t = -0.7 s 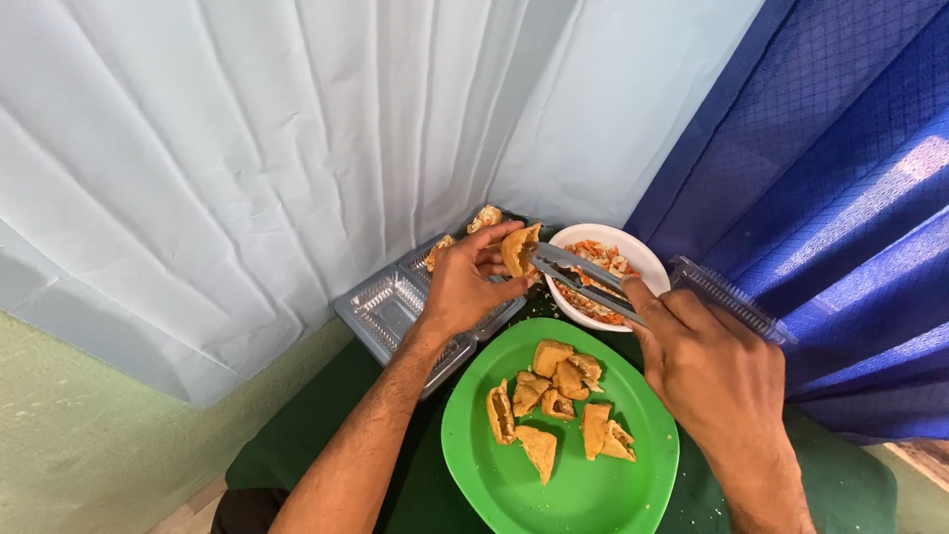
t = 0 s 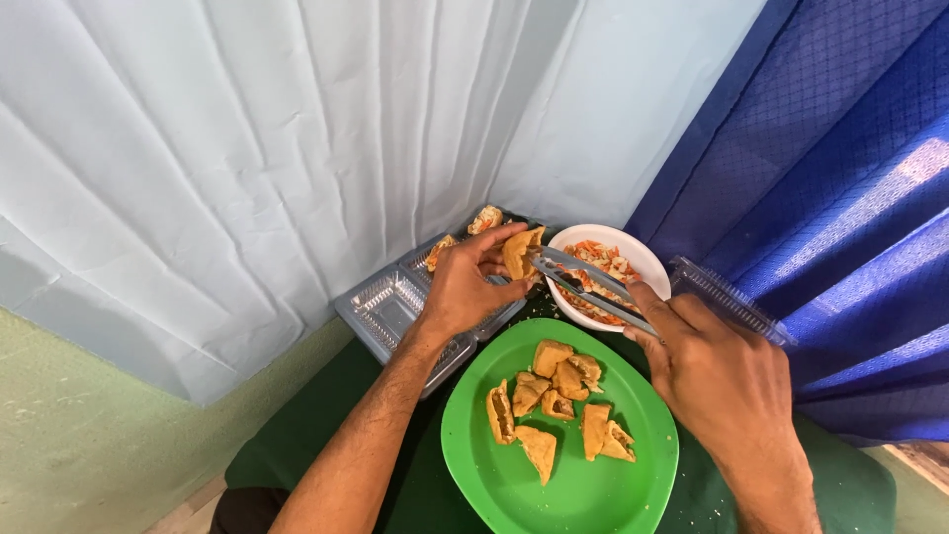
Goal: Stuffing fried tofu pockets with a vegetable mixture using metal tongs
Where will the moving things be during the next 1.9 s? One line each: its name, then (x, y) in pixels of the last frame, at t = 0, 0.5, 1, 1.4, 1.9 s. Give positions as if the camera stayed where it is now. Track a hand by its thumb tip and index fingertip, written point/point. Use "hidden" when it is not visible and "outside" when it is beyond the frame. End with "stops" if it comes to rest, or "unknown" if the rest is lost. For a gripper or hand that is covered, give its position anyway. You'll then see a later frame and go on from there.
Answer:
right hand: (654, 339)/(644, 281) (656, 328)/(647, 279) (654, 333)/(642, 277) (648, 337)/(641, 279) (626, 341)/(647, 291)

